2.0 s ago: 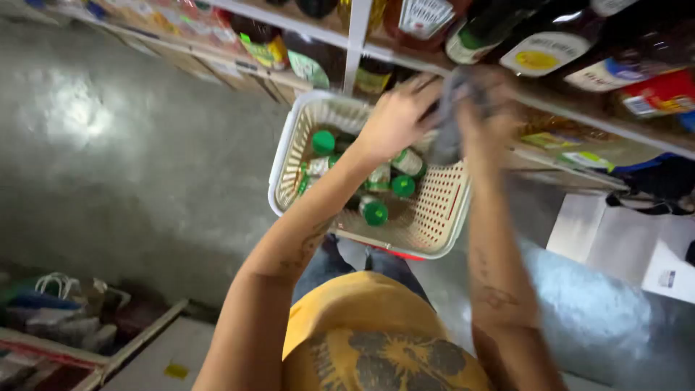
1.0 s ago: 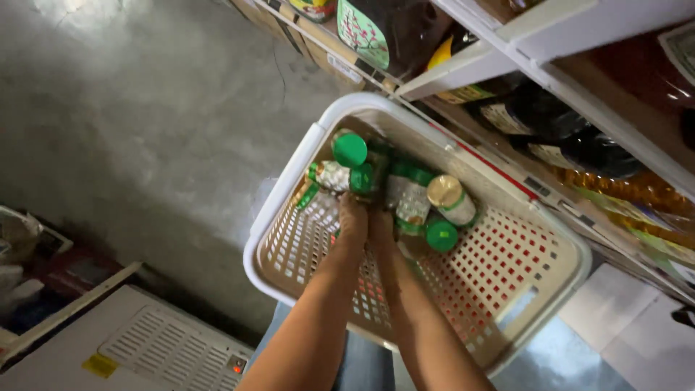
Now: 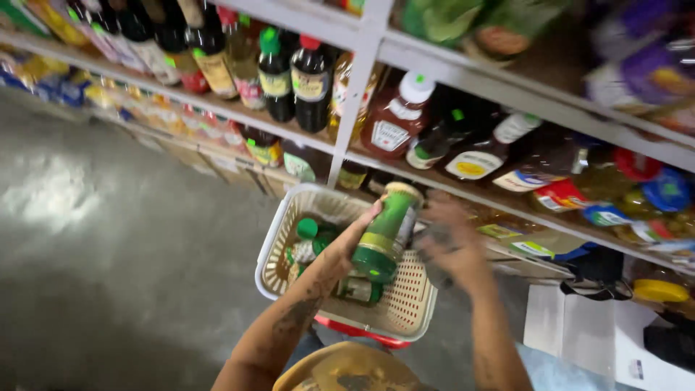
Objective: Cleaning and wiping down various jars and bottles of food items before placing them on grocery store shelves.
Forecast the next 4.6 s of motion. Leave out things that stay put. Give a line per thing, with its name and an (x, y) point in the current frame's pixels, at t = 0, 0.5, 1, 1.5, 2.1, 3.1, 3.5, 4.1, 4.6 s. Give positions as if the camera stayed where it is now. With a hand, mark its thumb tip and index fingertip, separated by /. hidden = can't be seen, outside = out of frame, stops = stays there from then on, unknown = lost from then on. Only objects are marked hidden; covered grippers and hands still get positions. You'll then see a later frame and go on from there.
grey cleaning cloth: (434, 248) (509, 170) (466, 240) (477, 247) (521, 183) (465, 194) (441, 199) (461, 223) (457, 192)
green-lidded parmesan cheese jar: (388, 231) (472, 248) (489, 259) (542, 320) (496, 253) (462, 238) (471, 223) (461, 235) (467, 234)
left hand: (383, 195)/(398, 222) (441, 163)/(447, 176) (419, 156)/(435, 169) (444, 249)/(465, 167) (468, 229)/(437, 171) (409, 157)/(426, 151) (435, 170)/(431, 156) (420, 154)/(427, 122) (420, 157)/(433, 140)
right hand: (413, 240)/(424, 209) (467, 194)/(492, 161) (434, 248)/(463, 194) (453, 265)/(480, 215) (546, 158)/(575, 140) (479, 174)/(471, 159) (426, 189)/(485, 156) (469, 183)/(453, 195) (462, 173)/(444, 174)

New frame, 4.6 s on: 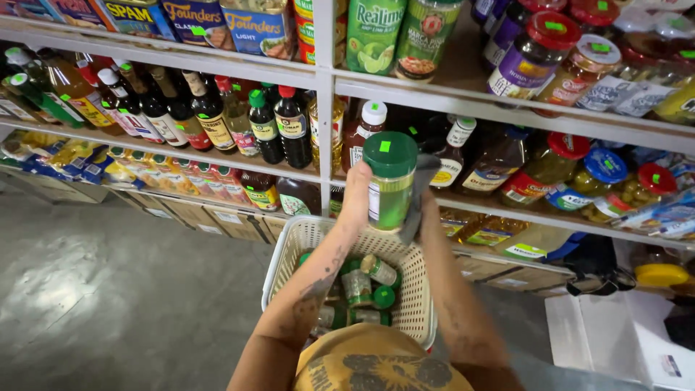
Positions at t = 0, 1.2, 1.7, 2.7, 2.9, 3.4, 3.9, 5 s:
grey cleaning cloth: (418, 195) (380, 193) (382, 212) (426, 166) (378, 203) (394, 196) (390, 189) (399, 169)
green-lidded parmesan cheese jar: (389, 181) (380, 158) (373, 158) (398, 191) (374, 166) (362, 155) (382, 177) (387, 169)
left hand: (369, 157)/(383, 148) (367, 141)/(392, 156) (345, 152)/(382, 156) (403, 198)/(392, 168) (373, 154)/(372, 155) (327, 138)/(372, 141) (370, 154)/(381, 164) (395, 168)/(391, 154)
right hand: (417, 177)/(407, 184) (383, 197)/(395, 156) (375, 210)/(386, 188) (423, 147)/(435, 150) (379, 198)/(395, 173) (378, 185)/(412, 175) (391, 181)/(407, 148) (397, 185)/(411, 151)

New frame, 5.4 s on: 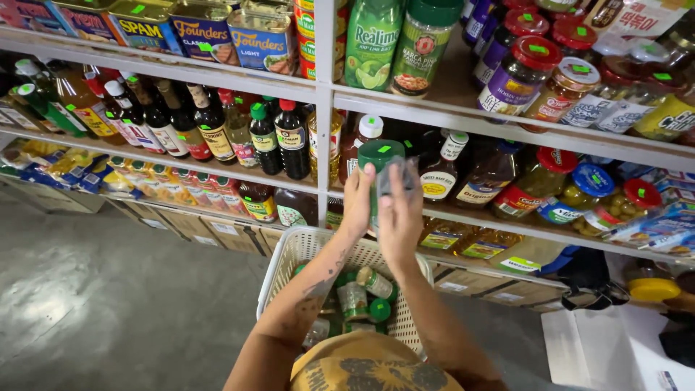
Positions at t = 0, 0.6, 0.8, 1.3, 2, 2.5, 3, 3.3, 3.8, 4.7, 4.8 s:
grey cleaning cloth: (395, 180) (413, 191) (403, 205) (404, 204) (410, 190) (457, 132) (440, 110) (441, 103) (444, 103) (436, 111) (437, 114)
green-lidded parmesan cheese jar: (380, 179) (388, 191) (383, 180) (389, 165) (371, 163) (456, 85) (427, 12) (428, 7) (429, 11) (423, 29) (423, 29)
left hand: (377, 156)/(369, 155) (385, 173)/(383, 159) (379, 164)/(381, 152) (379, 159)/(374, 143) (330, 139)/(368, 134) (423, 129)/(409, 34) (420, 46)/(400, 28) (420, 41)/(394, 17) (426, 45)/(397, 12) (413, 72)/(393, 58) (412, 72)/(393, 64)
right hand: (389, 188)/(393, 159) (416, 174)/(415, 148) (407, 173)/(409, 162) (416, 176)/(417, 162) (419, 174)/(410, 167) (403, 139)/(441, 113) (397, 73)/(444, 27) (401, 69)/(439, 28) (401, 61)/(442, 25) (407, 83)/(440, 60) (408, 82)/(440, 60)

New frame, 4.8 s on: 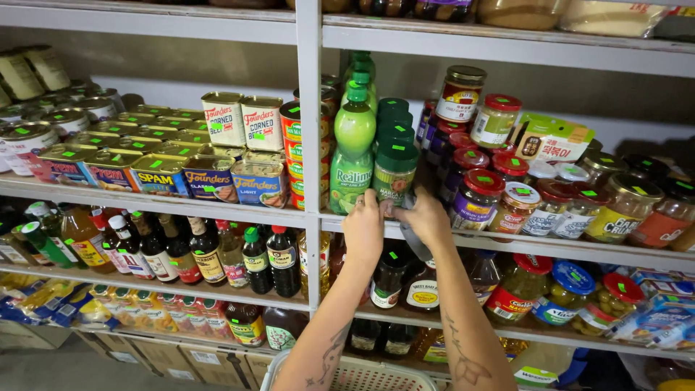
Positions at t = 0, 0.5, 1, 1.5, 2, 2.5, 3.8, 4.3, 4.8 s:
grey cleaning cloth: (415, 237) (412, 234) (412, 202) (409, 205) (405, 209) (402, 205) (423, 280) outside outside
green-lidded parmesan cheese jar: (395, 175) (394, 175) (392, 178) (385, 176) (384, 168) (384, 167) hidden hidden hidden
left hand: (390, 205)/(374, 200) (380, 204)/(375, 200) (389, 205)/(370, 192) (385, 205)/(364, 187) (376, 201)/(367, 193) (373, 203)/(369, 184) (389, 316)/(384, 283) outside outside
right hand: (388, 213)/(411, 194) (390, 213)/(408, 196) (415, 158)/(415, 161) (403, 139)/(403, 150) (397, 197)/(409, 181) (391, 192)/(405, 178) (411, 283)/(425, 270) outside outside

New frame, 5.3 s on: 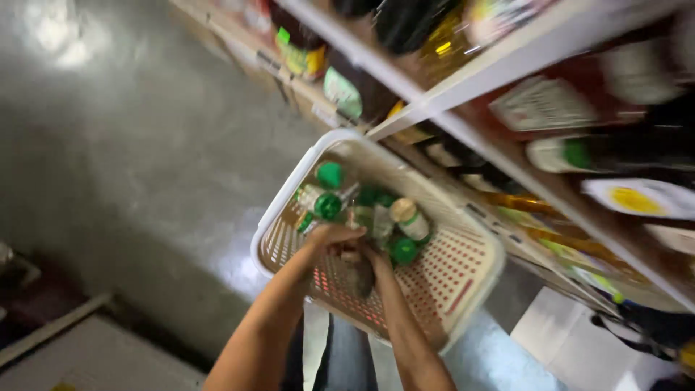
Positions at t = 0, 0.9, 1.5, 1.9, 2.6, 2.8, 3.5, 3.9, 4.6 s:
grey cleaning cloth: (361, 274) outside (595, 348) (654, 349) outside outside outside (638, 330) outside
green-lidded parmesan cheese jar: (356, 226) (650, 293) outside (679, 238) outside (676, 280) outside outside (694, 301)
left hand: (365, 235)/(357, 244) (622, 358)/(652, 247) outside (620, 190)/outside outside outside/(672, 203) outside/(689, 205) outside/(689, 205) outside/(678, 200)
right hand: (349, 246)/(359, 247) (683, 315)/outside (628, 324)/outside (678, 311)/outside outside outside/(664, 254) outside (679, 326)/outside outside

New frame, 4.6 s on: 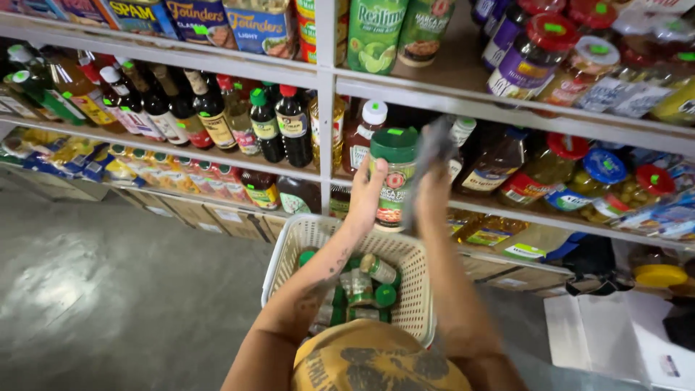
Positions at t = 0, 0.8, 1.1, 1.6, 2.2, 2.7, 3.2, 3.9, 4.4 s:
grey cleaning cloth: (428, 163) (444, 184) (376, 187) (400, 180) (424, 185) (412, 185) (395, 193) (401, 200) (447, 195)
green-lidded parmesan cheese jar: (393, 179) (376, 164) (389, 165) (394, 172) (395, 179) (391, 181) (397, 164) (405, 163) (387, 166)
left hand: (389, 158)/(377, 153) (332, 151)/(370, 144) (378, 156)/(388, 161) (384, 155)/(389, 157) (388, 151)/(389, 149) (395, 166)/(392, 153) (400, 155)/(383, 145) (402, 159)/(393, 139) (348, 148)/(392, 148)
right hand: (426, 163)/(429, 142) (438, 168)/(433, 162) (402, 169)/(409, 135) (404, 169)/(419, 143) (424, 164)/(409, 168) (414, 172)/(419, 163) (415, 171)/(428, 149) (410, 178)/(431, 157) (426, 187)/(441, 177)

